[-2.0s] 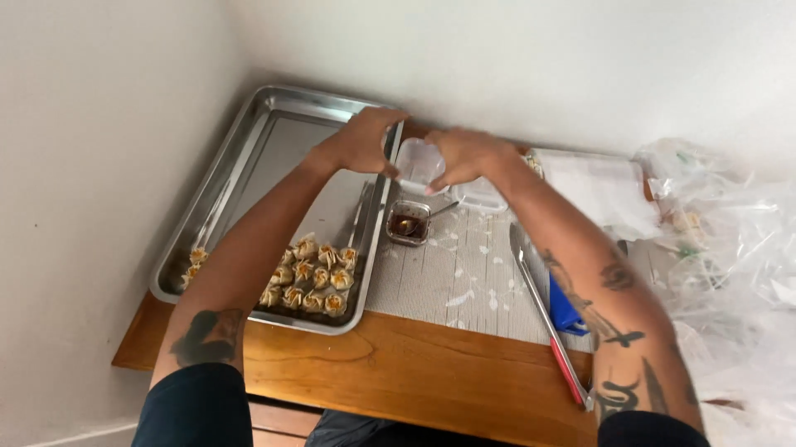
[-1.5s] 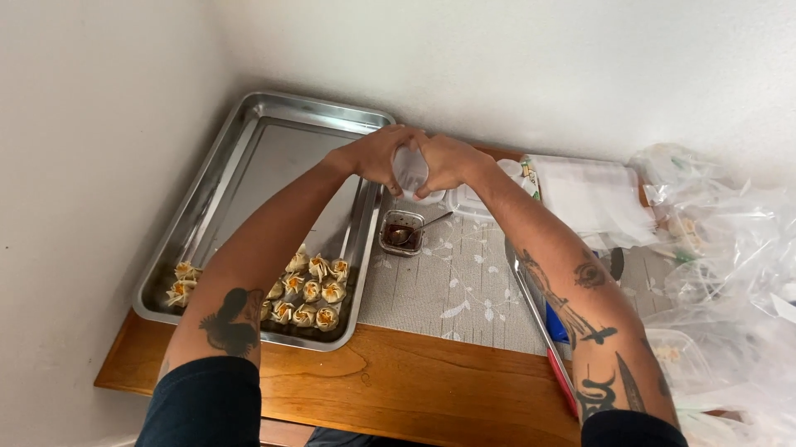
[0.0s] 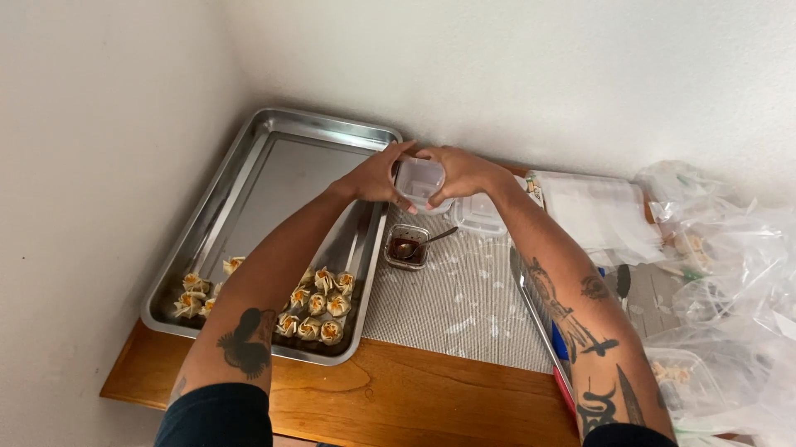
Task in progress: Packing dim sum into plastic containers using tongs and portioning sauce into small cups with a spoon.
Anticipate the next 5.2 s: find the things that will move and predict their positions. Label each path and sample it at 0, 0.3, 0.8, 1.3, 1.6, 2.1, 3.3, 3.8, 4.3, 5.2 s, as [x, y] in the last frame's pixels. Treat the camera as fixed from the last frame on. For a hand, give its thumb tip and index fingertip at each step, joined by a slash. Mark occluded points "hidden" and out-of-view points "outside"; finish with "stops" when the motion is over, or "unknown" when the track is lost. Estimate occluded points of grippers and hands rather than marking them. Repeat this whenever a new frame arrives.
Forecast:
clear square plastic container: [420, 180] [420, 180] [431, 156] [484, 161] [514, 212] [471, 339] [479, 347] [479, 347] [466, 332] [508, 342]
left hand: [416, 216]/[413, 144] [416, 216]/[415, 150] [419, 217]/[416, 158] [417, 204]/[413, 145] [409, 180]/[406, 154] [406, 258]/[413, 235] unknown
right hand: [429, 208]/[419, 157] [427, 210]/[416, 157] [439, 193]/[431, 127] [485, 206]/[496, 102] [512, 268]/[527, 154] [482, 388]/[475, 287] [533, 370]/[553, 326] [591, 386]/[599, 379] [564, 405]/[596, 389] [474, 377]/[554, 317]

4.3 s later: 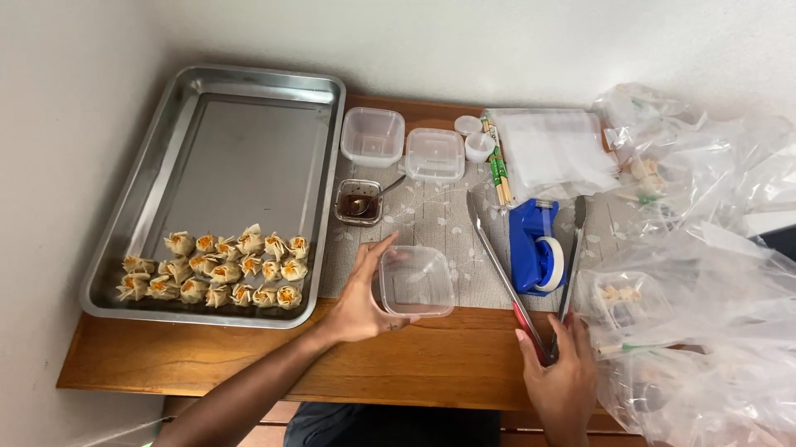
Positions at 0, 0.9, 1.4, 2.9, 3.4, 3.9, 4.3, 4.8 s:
clear square plastic container: [415, 281] [451, 285] [439, 313] [408, 266] stops
left hand: [410, 322]/[389, 236] [433, 326]/[409, 252] [428, 352]/[444, 278] [381, 228]/[433, 241] [377, 229]/[432, 241] [370, 233]/[422, 237] stops
right hand: [519, 338]/[549, 319] [420, 323]/[495, 255] [421, 363]/[461, 266] [414, 318]/[447, 241] [400, 332]/[425, 240] [509, 258]/[537, 245] [486, 303]/[580, 272] [498, 297]/[585, 284]

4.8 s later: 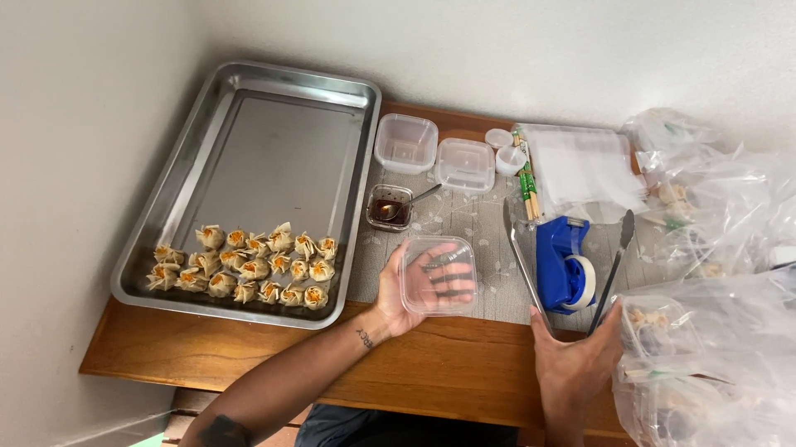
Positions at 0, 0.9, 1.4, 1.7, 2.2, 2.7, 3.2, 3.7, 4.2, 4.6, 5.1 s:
metal tongs with red grips: [570, 291] [564, 224] [407, 171] [351, 152] [288, 167] [249, 167] [242, 157] [433, 149] [604, 235] [581, 252] [571, 244]
orange-topped dumpling: [211, 236] [211, 236] [211, 236] [211, 236] [211, 236] [209, 236] [194, 225] [268, 195] [426, 235] [428, 268] [426, 270]
right hand: [532, 312]/[623, 304] [559, 262]/[586, 240] [410, 195]/[400, 151] [353, 172]/[344, 152] [273, 198]/[293, 187] [239, 181]/[247, 186] [233, 177]/[244, 179] [432, 171]/[419, 150] [586, 263]/[584, 208] [576, 276]/[557, 249] [546, 272]/[542, 251]

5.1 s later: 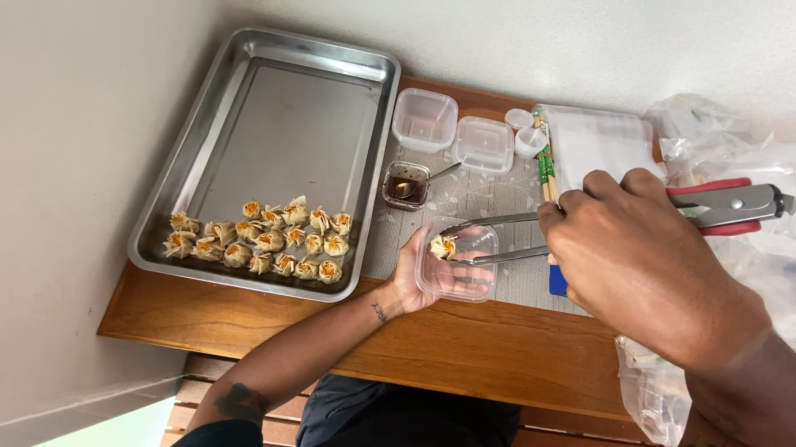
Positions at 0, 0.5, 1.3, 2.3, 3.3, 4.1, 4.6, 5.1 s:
metal tongs with red grips: [597, 226] [586, 227] [610, 222] [581, 180] [297, 118] [311, 123] [297, 123] [292, 91]
left hand: [431, 219]/[478, 232] [436, 221]/[483, 239] [424, 215]/[478, 231] [423, 216]/[479, 232] [427, 214]/[474, 234] [428, 215]/[472, 237] [425, 216]/[485, 255] [428, 216]/[475, 235]
right hand: [573, 251]/[570, 231] [564, 240]/[565, 252] [608, 248]/[607, 227] [581, 200]/[565, 165] [301, 146]/[308, 143] [313, 148]/[316, 155] [296, 158]/[305, 158] [313, 137]/[304, 134]

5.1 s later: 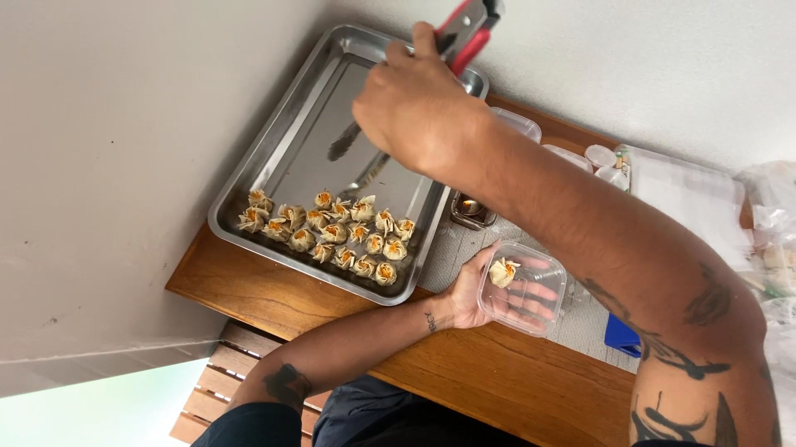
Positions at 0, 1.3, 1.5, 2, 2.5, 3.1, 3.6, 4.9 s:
metal tongs with red grips: [412, 99] [361, 112] [395, 118] [430, 197] [428, 198] [502, 198] [638, 325] [642, 374]
small orange-topped dumpling: [323, 200] [323, 200] [323, 200] [351, 176] [347, 175] [386, 180] [519, 238] [514, 292]
right hand: [421, 147]/[412, 142] [395, 142]/[360, 112] [392, 146]/[400, 119] [420, 222]/[443, 212] [416, 219]/[433, 209] [495, 226]/[494, 199] [651, 344]/[650, 305] [635, 395]/[645, 350]

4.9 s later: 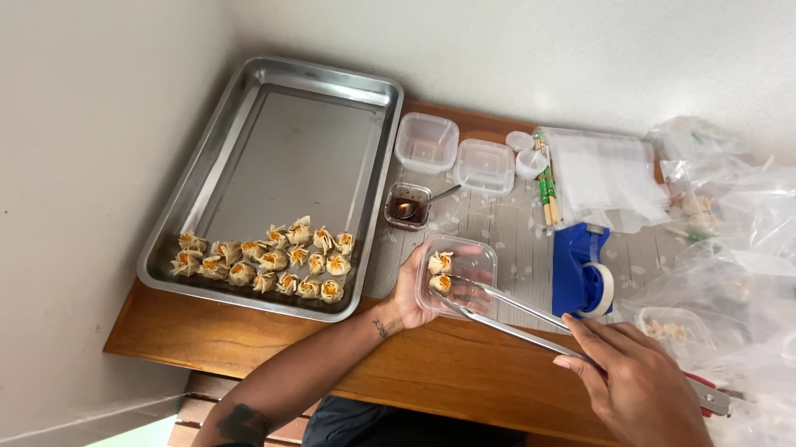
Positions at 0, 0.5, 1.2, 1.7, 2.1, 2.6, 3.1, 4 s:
metal tongs with red grips: [570, 338] [570, 342] [616, 328] [610, 322] [614, 307] [608, 309] [653, 303] [578, 311]
right hand: [567, 360]/[569, 315] [562, 363]/[567, 314] [616, 346]/[601, 311] [631, 346]/[585, 303] [626, 321]/[591, 292] [633, 336]/[596, 293] [608, 322]/[669, 300] [546, 321]/[610, 333]

